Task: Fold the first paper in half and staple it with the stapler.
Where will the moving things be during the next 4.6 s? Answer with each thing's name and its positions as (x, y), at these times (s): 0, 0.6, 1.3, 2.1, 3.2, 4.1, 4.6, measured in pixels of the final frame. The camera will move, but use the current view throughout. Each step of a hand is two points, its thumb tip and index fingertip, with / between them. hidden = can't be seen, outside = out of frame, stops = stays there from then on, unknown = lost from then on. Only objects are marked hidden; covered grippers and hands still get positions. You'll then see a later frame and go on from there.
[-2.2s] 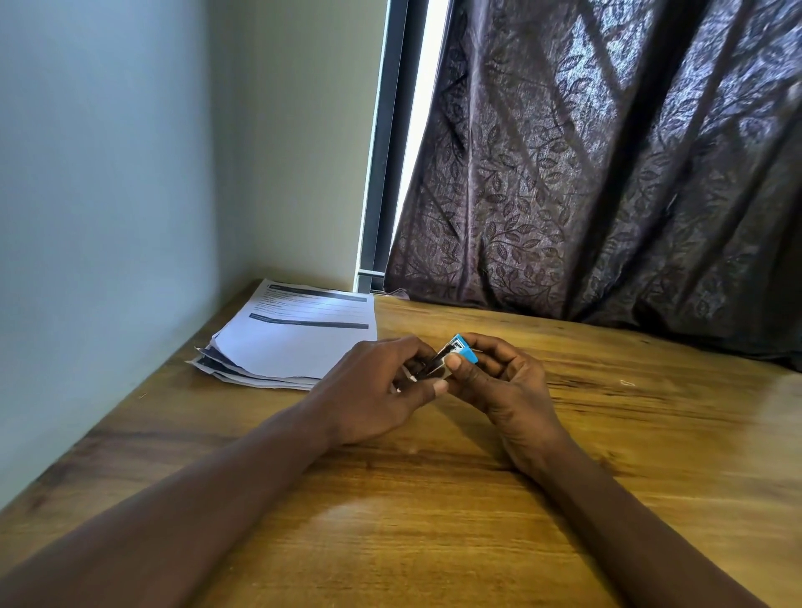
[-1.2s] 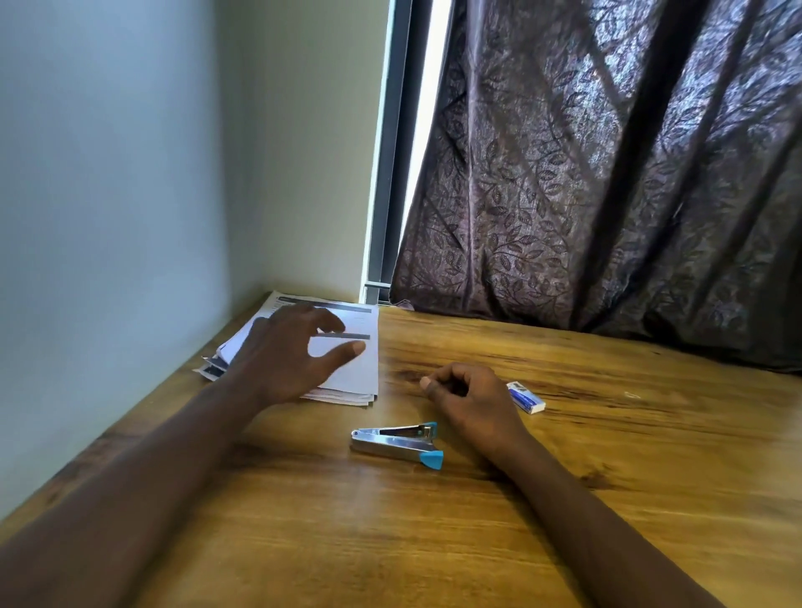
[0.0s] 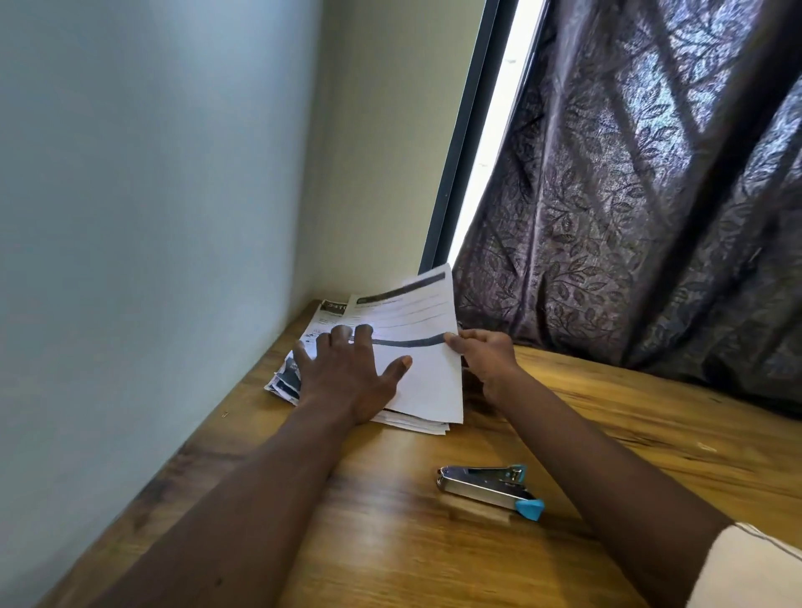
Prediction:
printed sheet numbered 3653: (401, 349) (492, 365) (491, 384) (751, 346) (662, 541) (681, 524) (654, 519)
left hand: (406, 354)/(369, 323) (412, 338)/(404, 292) (416, 341)/(429, 324) (556, 372)/(566, 323) (601, 562)/(609, 536) outside/(648, 514) (612, 464)/(605, 463)
right hand: (446, 336)/(452, 337) (550, 362)/(561, 335) (543, 374)/(539, 352) (753, 444)/outside (680, 546)/(646, 487) (671, 505)/(657, 466) (655, 504)/(647, 471)

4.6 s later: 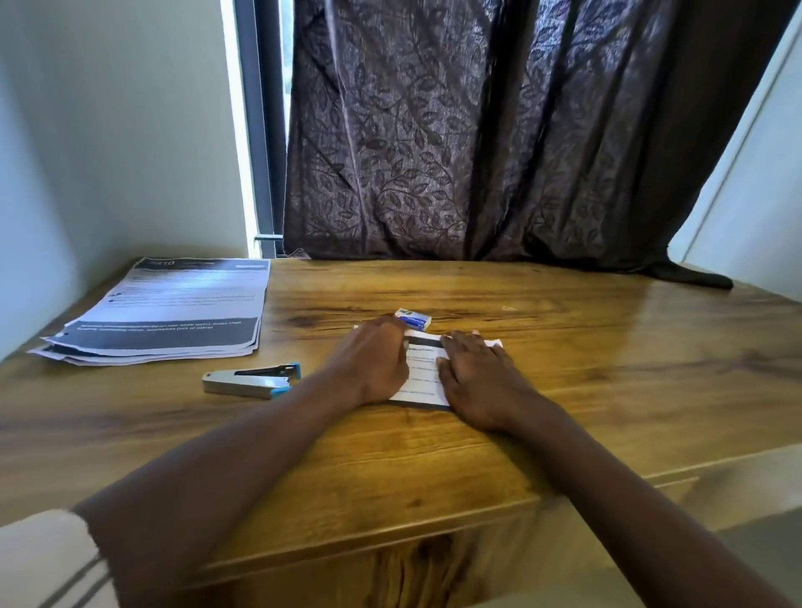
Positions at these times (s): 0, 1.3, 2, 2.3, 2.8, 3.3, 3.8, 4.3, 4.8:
silver stapler with blue tips: (252, 381) (252, 381) (252, 381) (252, 381) (252, 381) (227, 377) (284, 279) (276, 286) (300, 305)
printed sheet numbered 3653: (424, 371) (434, 374) (405, 368) (406, 367) (363, 362) (361, 367) (368, 365) (367, 369) (363, 369)
left hand: (404, 339)/(405, 340) (424, 345)/(407, 317) (401, 318)/(401, 312) (401, 323)/(404, 305) (364, 322)/(362, 273) (247, 385)/(267, 347) (285, 299)/(287, 261) (276, 285)/(283, 260) (300, 305)/(304, 279)
right hand: (437, 360)/(444, 337) (439, 339)/(456, 332) (420, 327)/(426, 309) (420, 324)/(421, 316) (367, 310)/(365, 310) (357, 324)/(358, 326) (347, 320)/(345, 319) (350, 324)/(349, 320) (344, 325)/(341, 318)

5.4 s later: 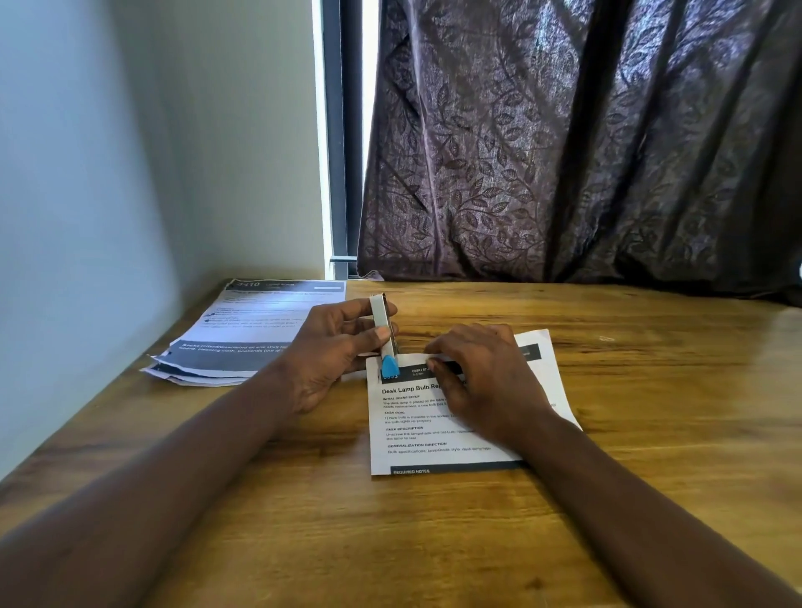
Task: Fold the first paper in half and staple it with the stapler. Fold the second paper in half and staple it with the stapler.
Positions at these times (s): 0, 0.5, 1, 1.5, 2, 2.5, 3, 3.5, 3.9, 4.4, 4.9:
silver stapler with blue tips: (385, 336) (372, 321) (347, 396) (351, 379) stops
printed sheet numbered 3653: (455, 409) (450, 416) (464, 405) (456, 329) (513, 249) (533, 312) stops
printed sheet numbered 3410: (257, 326) (257, 326) (257, 326) (257, 326) (257, 326) (257, 326) (257, 326) (257, 326) (257, 326) (260, 328) (259, 302)
left hand: (386, 334)/(395, 312) (376, 311)/(387, 300) (387, 350)/(377, 360) (362, 301)/(371, 309) (444, 246)/(446, 247) (478, 299)/(466, 297) (458, 305)/(438, 285) (265, 320)/(246, 305) (263, 328)/(239, 319) (268, 327)/(243, 314) (256, 296)/(226, 244)
right hand: (429, 359)/(423, 351) (427, 357)/(423, 350) (447, 340)/(445, 341) (520, 292)/(537, 259) (495, 350)/(516, 331) (509, 355)/(520, 341) (476, 333)/(491, 304) (362, 324)/(376, 307) (328, 298)/(354, 291) (314, 295)/(336, 290) (344, 266)/(339, 238)

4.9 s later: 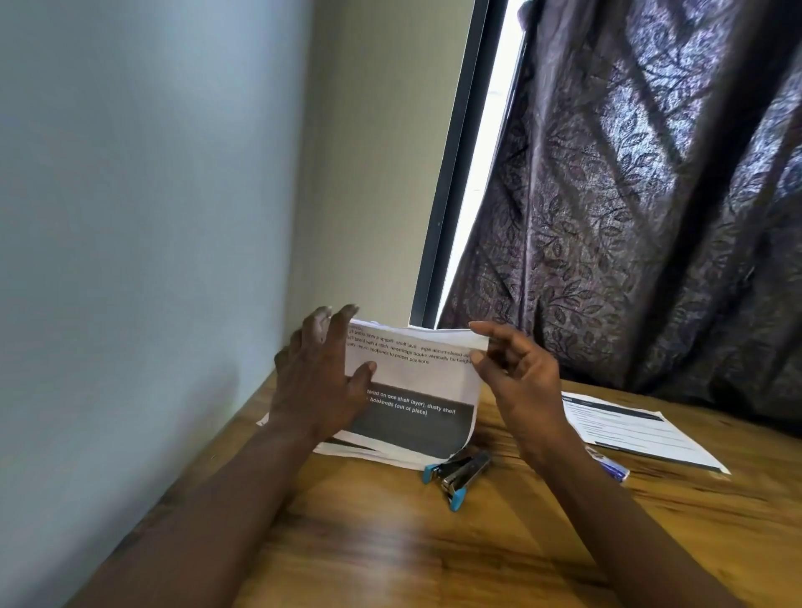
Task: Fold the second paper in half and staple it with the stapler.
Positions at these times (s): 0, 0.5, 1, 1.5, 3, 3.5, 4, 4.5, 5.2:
printed sheet numbered 3410: (403, 382) (444, 378) (464, 389) (639, 504) (628, 557) (645, 563) (623, 551) stops
left hand: (371, 365)/(354, 310) (394, 363)/(391, 329) (410, 357)/(406, 345) (572, 530)/(570, 513) (635, 594)/(550, 498) outside/(580, 514) (631, 595)/(551, 493) (620, 593)/(529, 480) (587, 560)/(543, 495)
right hand: (473, 355)/(473, 327) (479, 364)/(474, 346) (513, 355)/(511, 341) (690, 445)/(706, 421) (593, 523)/(564, 499) (593, 523)/(568, 503) (578, 518)/(554, 479) (585, 521)/(559, 482) (611, 497)/(633, 499)

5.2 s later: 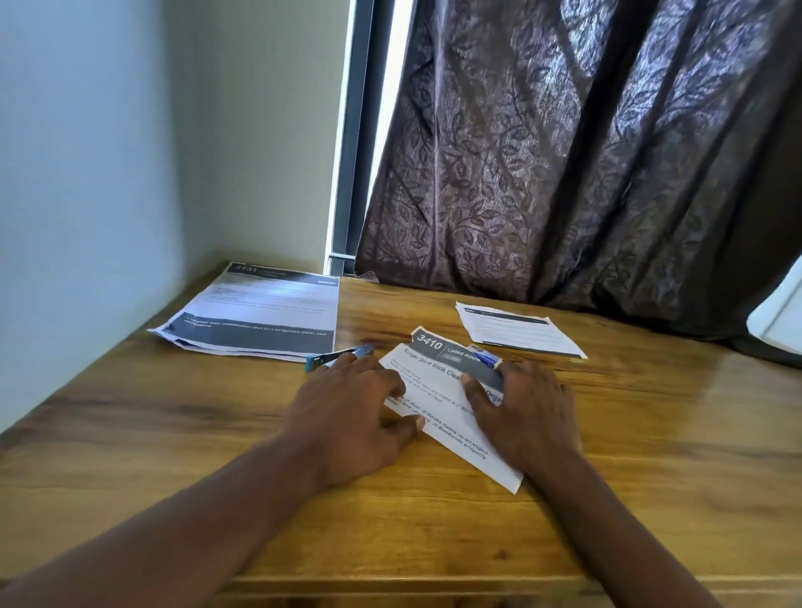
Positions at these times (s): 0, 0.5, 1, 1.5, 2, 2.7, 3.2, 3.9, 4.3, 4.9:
silver stapler with blue tips: (338, 357) hidden hidden hidden (346, 354) (361, 314) (371, 332) (373, 336) (372, 320) (354, 368)
printed sheet numbered 3410: (451, 404) (442, 384) (436, 404) (422, 400) (432, 402) (421, 410) (420, 410) (422, 412) (422, 413) (436, 394)
left hand: (430, 416)/(411, 377) (426, 338)/(411, 260) (424, 363)/(422, 335) (402, 316)/(386, 328) (363, 355)/(348, 348) (363, 302)/(367, 305) (380, 324)/(374, 321) (382, 326)/(383, 327) (379, 308)/(376, 310) (383, 343)/(364, 336)
right hand: (467, 375)/(491, 378) (458, 366)/(468, 356) (440, 349)/(447, 332) (418, 338)/(420, 352) (421, 345)/(422, 353) (395, 364)/(397, 351) (392, 366)/(396, 354) (393, 366)/(397, 353) (394, 364)/(400, 354) (432, 326)/(431, 335)

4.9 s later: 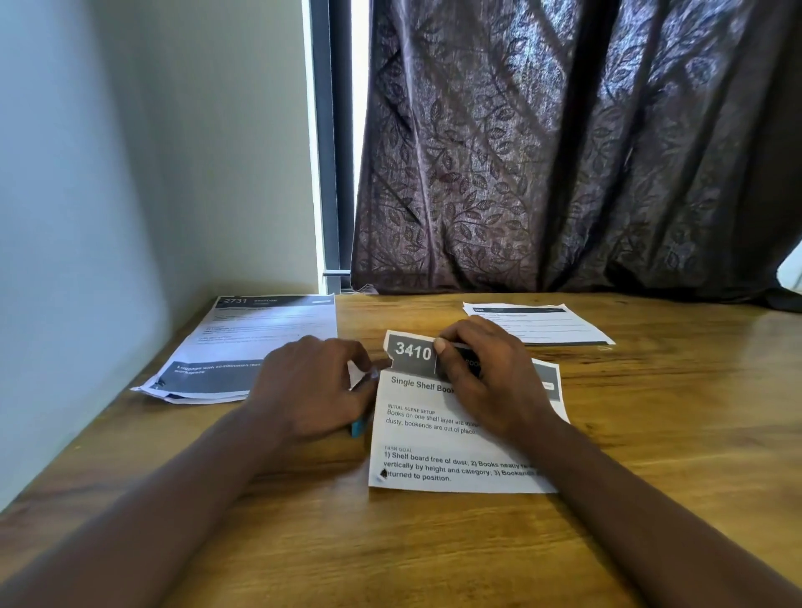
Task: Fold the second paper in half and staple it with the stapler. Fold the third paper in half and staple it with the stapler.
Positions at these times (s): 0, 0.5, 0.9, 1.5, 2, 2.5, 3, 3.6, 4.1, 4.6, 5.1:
printed sheet numbered 3410: (457, 417) (450, 383) (452, 287) (526, 317) (522, 325) (523, 326) (525, 325) (538, 323) stops
printed sheet numbered 2731: (248, 343) (248, 343) (248, 343) (248, 343) (248, 343) (248, 343) (248, 343) (248, 343) (248, 343) (248, 343) (266, 342)
left hand: (390, 367)/(369, 360) (387, 356)/(391, 355) (392, 281)/(393, 281) (490, 302)/(481, 305) (500, 318)/(473, 305) (505, 343)/(483, 309) (507, 336)/(483, 310) (400, 340)/(390, 302) (266, 348)/(232, 326) (266, 347)/(234, 332) (267, 346)/(234, 332)
right hand: (441, 340)/(442, 350) (475, 310)/(472, 293) (580, 352)/(600, 331) (590, 342)/(638, 311) (585, 342)/(599, 331) (584, 344)/(599, 331) (582, 342)/(601, 327) (452, 361)/(445, 345) (357, 356)/(357, 349) (311, 318)/(338, 306) (302, 317)/(330, 304)

